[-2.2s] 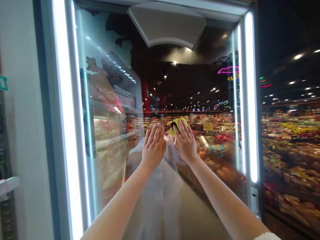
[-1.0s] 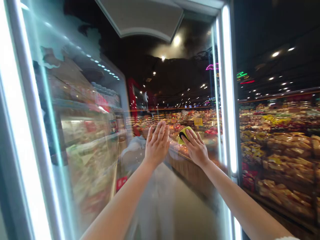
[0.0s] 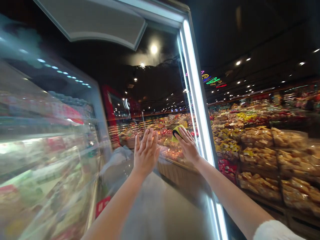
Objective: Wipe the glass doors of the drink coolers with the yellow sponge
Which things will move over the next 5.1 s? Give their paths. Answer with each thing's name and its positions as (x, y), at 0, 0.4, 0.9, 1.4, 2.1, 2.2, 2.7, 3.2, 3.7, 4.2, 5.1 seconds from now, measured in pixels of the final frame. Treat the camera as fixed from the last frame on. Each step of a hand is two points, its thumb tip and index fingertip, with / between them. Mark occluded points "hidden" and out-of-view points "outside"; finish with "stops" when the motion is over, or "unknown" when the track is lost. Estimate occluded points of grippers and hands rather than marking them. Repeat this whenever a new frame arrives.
yellow sponge cloth with black trim: (178, 132) (180, 129) (188, 130) (195, 135) (198, 140) (193, 140) (183, 141) (174, 144) (167, 147) (158, 152) (121, 185)
left hand: (159, 147)/(158, 132) (165, 144)/(165, 130) (171, 145)/(171, 131) (173, 146)/(173, 133) (172, 153)/(171, 139) (172, 153)/(170, 139) (164, 162)/(163, 148) (149, 173)/(146, 158) (133, 180)/(128, 164) (119, 187)/(112, 171) (89, 205)/(72, 191)
right hand: (181, 139)/(174, 130) (184, 137)/(178, 128) (191, 136)/(185, 127) (197, 143)/(193, 132) (199, 150)/(197, 139) (193, 151)/(191, 140) (183, 151)/(181, 141) (175, 153)/(170, 144) (167, 157)/(161, 147) (158, 162)/(151, 152) (125, 192)/(109, 188)

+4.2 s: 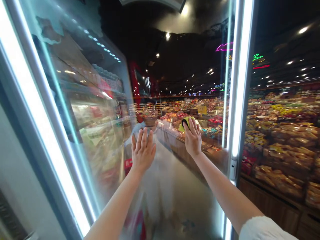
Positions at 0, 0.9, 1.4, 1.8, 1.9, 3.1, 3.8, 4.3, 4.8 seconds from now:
yellow sponge cloth with black trim: (187, 125) (157, 144) (144, 144) (127, 136) (127, 146) (114, 158) (92, 146) (83, 149) (92, 165)
left hand: (155, 145)/(152, 131) (135, 151)/(127, 139) (123, 154)/(113, 142) (116, 155)/(104, 143) (115, 156)/(103, 144) (91, 171)/(76, 159) (81, 180)/(63, 168) (75, 188)/(57, 176) (74, 196)/(56, 185)
right hand: (186, 133)/(182, 123) (159, 149)/(149, 144) (146, 152)/(135, 146) (127, 147)/(119, 139) (130, 154)/(120, 148) (113, 165)/(102, 161) (91, 158)/(80, 151) (81, 161)/(67, 154) (87, 178)/(74, 173)

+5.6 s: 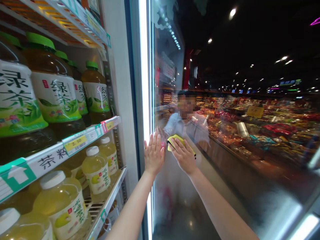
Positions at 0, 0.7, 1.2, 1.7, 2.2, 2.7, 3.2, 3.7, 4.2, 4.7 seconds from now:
yellow sponge cloth with black trim: (177, 143) (212, 142) (226, 145) (243, 148) (258, 151) (268, 154) (286, 155) (303, 159) (311, 165) (293, 172)
left hand: (163, 148)/(159, 135) (179, 148)/(179, 136) (195, 148)/(198, 136) (211, 149)/(215, 136) (229, 152)/(236, 139) (239, 156)/(248, 143) (255, 159)/(267, 146) (267, 164)/(281, 151) (274, 168)/(286, 155) (265, 172)/(276, 159)
right hand: (176, 150)/(169, 143) (209, 149)/(204, 139) (224, 151)/(220, 141) (242, 154)/(237, 143) (257, 157)/(250, 146) (268, 161)/(261, 150) (286, 162)/(279, 150) (301, 166)/(297, 153) (310, 173)/(314, 160) (293, 179)/(292, 167)

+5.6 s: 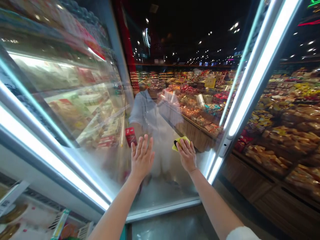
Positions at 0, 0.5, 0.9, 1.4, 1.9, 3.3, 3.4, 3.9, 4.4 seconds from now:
yellow sponge cloth with black trim: (180, 143) (169, 145) (168, 138) (155, 139) (139, 143) (105, 156) (94, 154) (84, 156) (77, 157)
left hand: (153, 151)/(151, 140) (138, 155)/(134, 143) (126, 158)/(121, 145) (119, 159)/(112, 147) (108, 165)/(98, 153) (80, 178)/(60, 169) (79, 178)/(58, 169) unknown
right hand: (183, 150)/(178, 142) (172, 152)/(165, 144) (169, 148)/(163, 138) (156, 149)/(149, 141) (140, 152)/(131, 145) (103, 165)/(92, 160) (93, 165)/(82, 160) (80, 169)/(70, 163) (71, 171)/(55, 165)

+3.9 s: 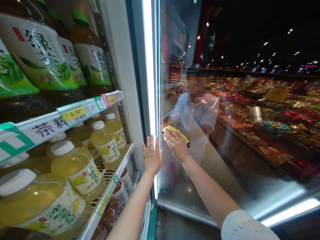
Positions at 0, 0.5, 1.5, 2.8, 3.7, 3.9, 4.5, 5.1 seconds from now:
yellow sponge cloth with black trim: (173, 133) (168, 132) (166, 144) (188, 148) (216, 152) (211, 160) (229, 165) (268, 167)
right hand: (169, 142)/(163, 135) (162, 141)/(156, 133) (162, 152)/(156, 147) (182, 157)/(177, 151) (213, 157)/(207, 153) (213, 164)/(207, 160) (233, 169)/(227, 164) (265, 172)/(264, 164)

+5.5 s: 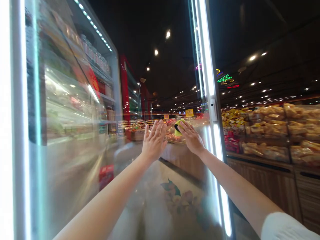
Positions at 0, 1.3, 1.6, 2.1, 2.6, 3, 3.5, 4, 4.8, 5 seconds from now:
yellow sponge cloth with black trim: (181, 127) (198, 116) (203, 117) (199, 121) (190, 124) (187, 127) (177, 130) (165, 135) (120, 137) (125, 149)
left hand: (166, 140)/(167, 124) (185, 143)/(187, 128) (185, 145)/(186, 130) (183, 147)/(184, 132) (170, 147)/(170, 131) (158, 152)/(157, 135) (144, 155)/(141, 138) (132, 158)/(128, 140) (108, 162)/(99, 144) (100, 167)/(93, 148)
right hand: (187, 132)/(177, 123) (203, 124)/(199, 111) (206, 126)/(204, 114) (202, 129)/(200, 117) (190, 132)/(188, 122) (186, 134)/(183, 125) (177, 136)/(172, 128) (166, 141)/(159, 134) (125, 146)/(114, 139) (127, 155)/(117, 152)

